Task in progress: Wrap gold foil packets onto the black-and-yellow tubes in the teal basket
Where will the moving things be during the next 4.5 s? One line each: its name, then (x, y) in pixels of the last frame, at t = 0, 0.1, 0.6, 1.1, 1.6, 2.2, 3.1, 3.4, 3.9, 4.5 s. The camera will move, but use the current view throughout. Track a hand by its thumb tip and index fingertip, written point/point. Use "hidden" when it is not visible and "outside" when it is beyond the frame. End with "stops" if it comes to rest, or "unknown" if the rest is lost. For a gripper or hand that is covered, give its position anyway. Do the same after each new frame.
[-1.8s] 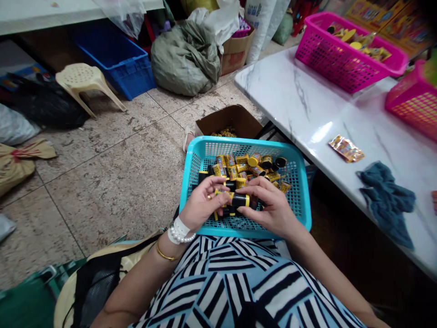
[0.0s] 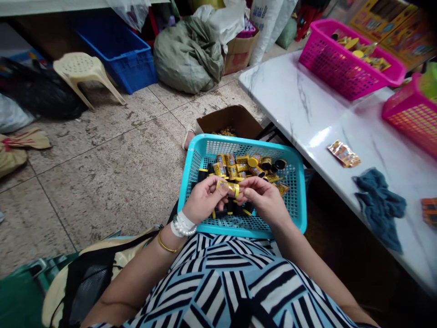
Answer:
black-and-yellow tube: (229, 189) (233, 196) (230, 201) (229, 194) (246, 196) (253, 200) (280, 239) (280, 238) (262, 215) (253, 213)
gold foil sleeve: (227, 188) (232, 196) (230, 200) (228, 194) (244, 196) (252, 199) (276, 238) (279, 238) (261, 213) (252, 213)
left hand: (233, 188)/(231, 189) (233, 187)/(228, 196) (234, 188)/(231, 200) (229, 182)/(226, 192) (256, 205)/(254, 193) (262, 197)/(259, 185) (304, 274)/(285, 216) (291, 267)/(290, 230) (270, 223)/(258, 211) (262, 207)/(249, 208)
right hand: (242, 192)/(240, 185) (242, 199)/(237, 183) (236, 204)/(233, 195) (241, 198)/(243, 191) (252, 204)/(249, 196) (349, 193)/(353, 188) (298, 272)/(294, 234) (292, 257)/(284, 230) (272, 205)/(256, 211) (252, 232)/(262, 210)

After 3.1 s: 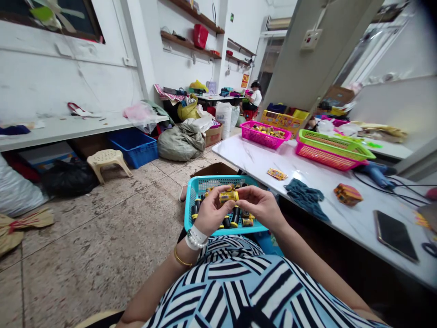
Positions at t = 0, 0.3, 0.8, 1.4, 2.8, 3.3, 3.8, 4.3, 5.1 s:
black-and-yellow tube: (229, 196) (232, 199) (229, 200) (226, 201) (229, 208) (229, 212) hidden hidden hidden
gold foil sleeve: (228, 196) (231, 199) (228, 199) (225, 201) (228, 208) (229, 212) hidden hidden hidden
left hand: (236, 201)/(233, 191) (236, 206)/(235, 195) (228, 196)/(227, 199) (226, 193)/(225, 202) (228, 201)/(229, 207) (229, 201)/(230, 211) (221, 199)/(223, 200) (221, 200)/(222, 201) (156, 177)/(165, 186)
right hand: (236, 203)/(236, 195) (236, 202)/(236, 199) (232, 194)/(229, 203) (228, 212)/(230, 200) (234, 210)/(231, 204) (231, 214)/(228, 205) (263, 186)/(263, 183) (294, 190)/(298, 188) (243, 206)/(246, 210)

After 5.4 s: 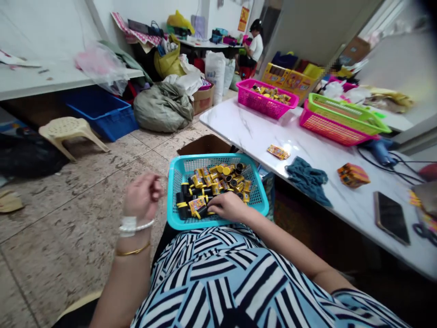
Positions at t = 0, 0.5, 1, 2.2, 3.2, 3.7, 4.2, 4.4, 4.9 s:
gold foil sleeve: hidden hidden (206, 190) (204, 188) (203, 188) (197, 191) (197, 189) (201, 195) (204, 192)
left hand: (158, 173)/(159, 179) (176, 177)/(177, 182) (192, 183)/(192, 188) (200, 189)/(200, 191) (203, 191)/(201, 191) (194, 185)/(191, 188) (197, 187)/(195, 187) (200, 190)/(200, 191) (202, 188)/(202, 190)
right hand: (209, 209)/(207, 209) (201, 203)/(203, 201) (208, 188)/(214, 192) (210, 186)/(214, 193) (205, 192)/(210, 192) (203, 199)/(201, 197) (214, 213)/(207, 204) (220, 195)/(221, 185) (213, 194)/(219, 185)

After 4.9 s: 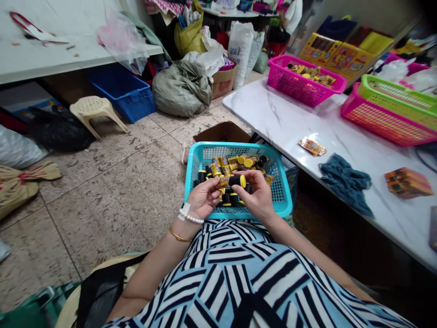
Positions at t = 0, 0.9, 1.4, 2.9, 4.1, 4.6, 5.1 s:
black-and-yellow tube: (236, 181) (232, 186) (224, 187) (224, 189) (225, 192) (225, 192) (228, 186)
gold foil sleeve: (223, 182) (223, 184) (222, 186) (223, 189) (224, 192) (224, 191) (227, 187)
left hand: (221, 179)/(222, 180) (232, 188)/(226, 183) (233, 186)/(229, 180) (226, 180)/(224, 188) (226, 180)/(222, 191) (228, 183)/(224, 192) (226, 181)/(227, 184)
right hand: (235, 187)/(242, 177) (236, 194)/(238, 183) (231, 195)/(228, 186) (227, 196)/(228, 186) (229, 190)/(228, 190) (230, 196)/(229, 188) (236, 183)/(229, 177)

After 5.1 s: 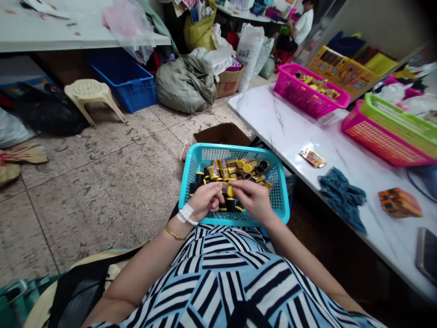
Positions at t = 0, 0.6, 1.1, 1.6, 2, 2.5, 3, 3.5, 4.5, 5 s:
gold foil packet: hidden (216, 192) (216, 192) (216, 192) (215, 192) (221, 191) (222, 193) (213, 182) (219, 185) (221, 181)
left hand: (226, 183)/(227, 187) (211, 172)/(211, 174) (213, 174)/(211, 176) (212, 174)/(211, 176) (200, 164)/(202, 178) (224, 191)/(226, 181) (223, 191)/(219, 196) (211, 182)/(210, 172) (218, 182)/(211, 180) (216, 180)/(212, 178)
right hand: (236, 187)/(229, 180) (289, 184)/(286, 181) (336, 182)/(334, 185) (248, 197)/(244, 201) (220, 195)/(221, 190) (223, 192)/(223, 197) (231, 183)/(227, 198) (225, 190)/(227, 179) (220, 198)/(218, 202) (226, 202)/(221, 183)

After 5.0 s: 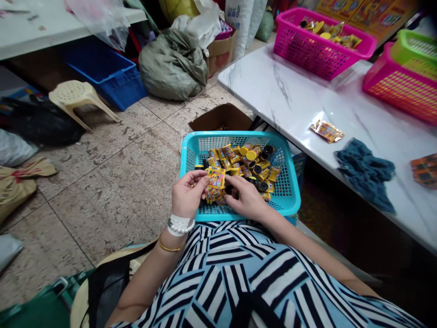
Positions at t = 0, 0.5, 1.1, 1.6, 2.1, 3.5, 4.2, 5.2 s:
gold foil packet: (216, 179) (218, 190) (212, 192) (213, 192) (216, 190) stops
left hand: (211, 177)/(207, 174) (218, 181)/(218, 184) (213, 180)/(210, 181) (210, 176)/(207, 178) (213, 182)/(215, 188) (217, 184)/(217, 182) stops
right hand: (227, 197)/(219, 177) (231, 176)/(235, 190) (222, 188)/(219, 187) (227, 188)/(223, 171) (236, 174)/(240, 191) (247, 182)/(252, 182) (227, 178)/(229, 179) (230, 175)/(230, 183)

